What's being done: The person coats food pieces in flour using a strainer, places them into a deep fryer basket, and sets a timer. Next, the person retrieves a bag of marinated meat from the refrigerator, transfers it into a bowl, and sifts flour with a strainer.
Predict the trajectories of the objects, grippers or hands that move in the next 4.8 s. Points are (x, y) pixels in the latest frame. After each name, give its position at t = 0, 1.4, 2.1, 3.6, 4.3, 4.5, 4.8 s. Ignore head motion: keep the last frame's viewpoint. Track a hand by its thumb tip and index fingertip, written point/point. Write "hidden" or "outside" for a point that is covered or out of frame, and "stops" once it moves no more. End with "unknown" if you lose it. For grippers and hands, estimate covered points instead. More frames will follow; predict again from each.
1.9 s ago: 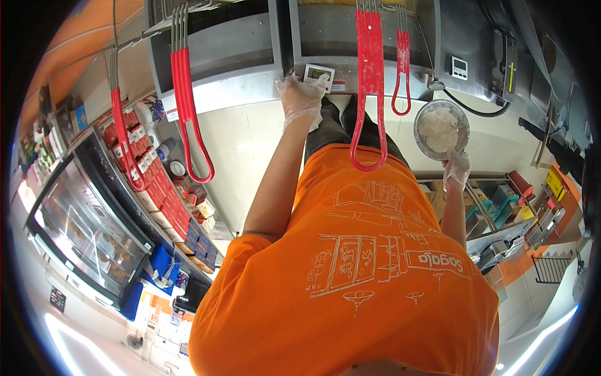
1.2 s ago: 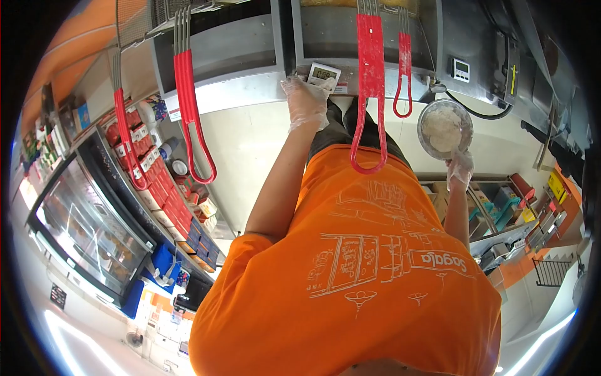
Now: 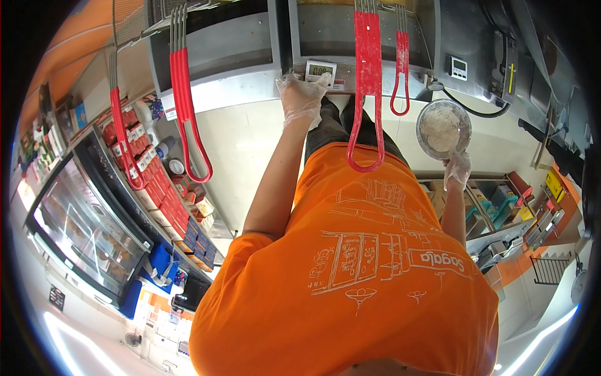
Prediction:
round steel bowl: (443, 130) (451, 153) (351, 287) (419, 314) (467, 309) (482, 297) (499, 282)
left hand: (328, 79)/(304, 83) (346, 128)/(328, 132) (359, 260)/(364, 256) (417, 303)/(418, 303) (466, 302)/(468, 299) (484, 288)/(485, 286) (501, 273)/(501, 271)
right hand: (455, 147)/(450, 154) (448, 164)/(447, 161) (337, 271)/(336, 270) (395, 314)/(392, 315) (426, 296)/(424, 295) (434, 292)/(433, 289) (462, 289)/(462, 284)

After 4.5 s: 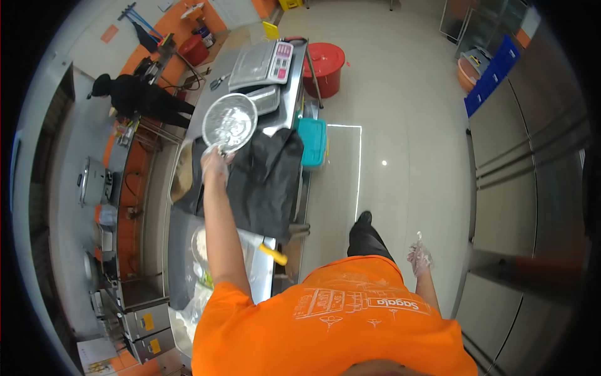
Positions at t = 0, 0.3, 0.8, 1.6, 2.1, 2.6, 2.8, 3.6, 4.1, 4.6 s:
round steel bowl: (230, 123) (248, 67) (253, 57) stops
stainless steel refrigerator door: (562, 209) (562, 209) (562, 209) (562, 209) (562, 209) hidden hidden (551, 275) (563, 236) (566, 235)
left hand: (216, 146)/(221, 144) (243, 76)/(247, 75) (248, 67)/(250, 73) (370, 120)/(366, 126) (416, 247)/(409, 252) outside unknown
right hand: (420, 239)/(414, 240) (388, 134)/(387, 131) (336, 47)/(340, 48) (359, 141)/(332, 155) (406, 292)/(401, 297) (401, 374)/(400, 373) outside (497, 362)/(495, 363) (532, 356)/(529, 357) unknown

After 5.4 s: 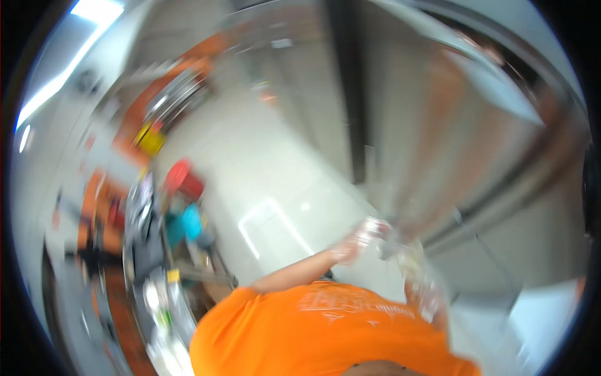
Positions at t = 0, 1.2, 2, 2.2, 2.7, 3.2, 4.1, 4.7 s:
clear plastic bag of marinated meat: (418, 277) (148, 172) (123, 189) (124, 188) stops
left hand: (374, 231)/(381, 223) (148, 181)/(145, 182) (122, 189)/(123, 191) (121, 189)/(123, 191) (121, 189)/(124, 192) (124, 193)/(125, 195) (122, 202)/(127, 202) (118, 195)/(121, 196)
right hand: (419, 276)/(416, 271) (148, 176)/(148, 172) (122, 186)/(123, 191) stops

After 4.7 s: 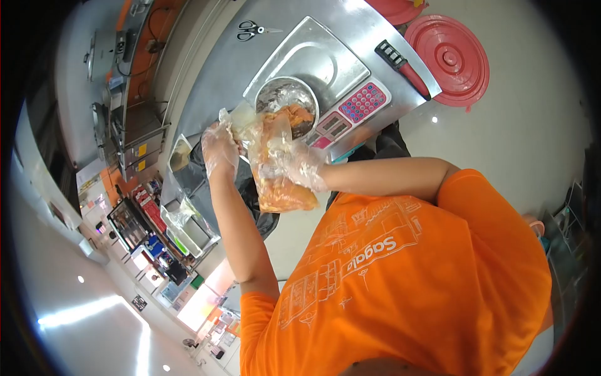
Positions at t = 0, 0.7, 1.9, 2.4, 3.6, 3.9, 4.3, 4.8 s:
clear plastic bag of marinated meat: (276, 164) (249, 202) (236, 244) (216, 215) (235, 180) (238, 180) (249, 179) (260, 169)
left hand: (224, 118)/(232, 129) (207, 222)/(202, 216) (220, 253)/(221, 244) (193, 247)/(191, 238) (252, 203)/(240, 190) (253, 202)/(242, 186) (257, 190)/(251, 178) (255, 167)/(250, 152)
right hand: (266, 167)/(264, 159) (291, 199)/(290, 186) (256, 234)/(242, 225) (263, 214)/(236, 187) (268, 201)/(260, 183) (264, 196)/(259, 178) (263, 194)/(257, 180) (267, 174)/(259, 164)

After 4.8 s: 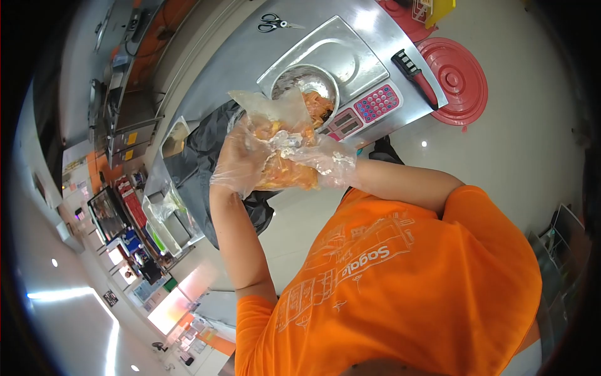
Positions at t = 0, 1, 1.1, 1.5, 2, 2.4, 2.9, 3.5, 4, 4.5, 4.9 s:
clear plastic bag of marinated meat: (280, 143) (282, 134) (281, 134) (283, 137) (271, 144) (276, 131) (274, 131) (275, 138) (276, 129) stops
left hand: (274, 141)/(271, 124) (272, 125)/(267, 111) (272, 123)/(266, 110) (264, 132)/(261, 118) (259, 128)/(252, 120) (263, 132)/(255, 120) (262, 132)/(260, 130) (253, 126)/(256, 129) (251, 133)/(249, 128) (262, 118)/(263, 115) (257, 112)/(255, 109)
right hand: (289, 147)/(278, 139) (288, 137)/(277, 128) (285, 138)/(275, 136) (284, 131)/(277, 131) (283, 141)/(278, 142) (282, 135)/(271, 135) (273, 143)/(267, 132) (285, 125)/(277, 126) (278, 144)/(271, 127) (276, 136)/(271, 129) (275, 132)/(269, 130)

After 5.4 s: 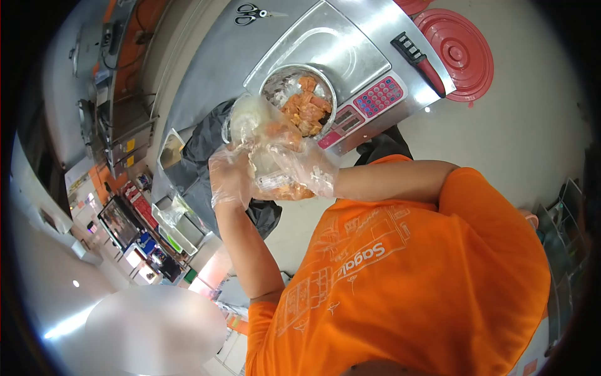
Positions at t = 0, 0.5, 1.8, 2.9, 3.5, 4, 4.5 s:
round steel bowl: (300, 101) (300, 101) (251, 147) (197, 258) hidden hidden hidden
clear plastic bag of marinated meat: (269, 149) (242, 150) (295, 283) (243, 296) (246, 304) (281, 320) hidden
stainless steel refrigerator door: hidden hidden (303, 356) (303, 356) (303, 362) (319, 346) (310, 357)
left hand: (249, 147)/(249, 144) (231, 177)/(233, 177) (293, 285)/(297, 282) (247, 300)/(248, 298) (276, 340)/(281, 340) (283, 320)/(287, 321) (284, 331)/(288, 333)
right hand: (272, 154)/(268, 148) (270, 177)/(267, 168) (270, 166)/(278, 161) (213, 259)/(220, 259) (245, 303)/(245, 300) (278, 318)/(280, 317) (257, 333)/(263, 331)

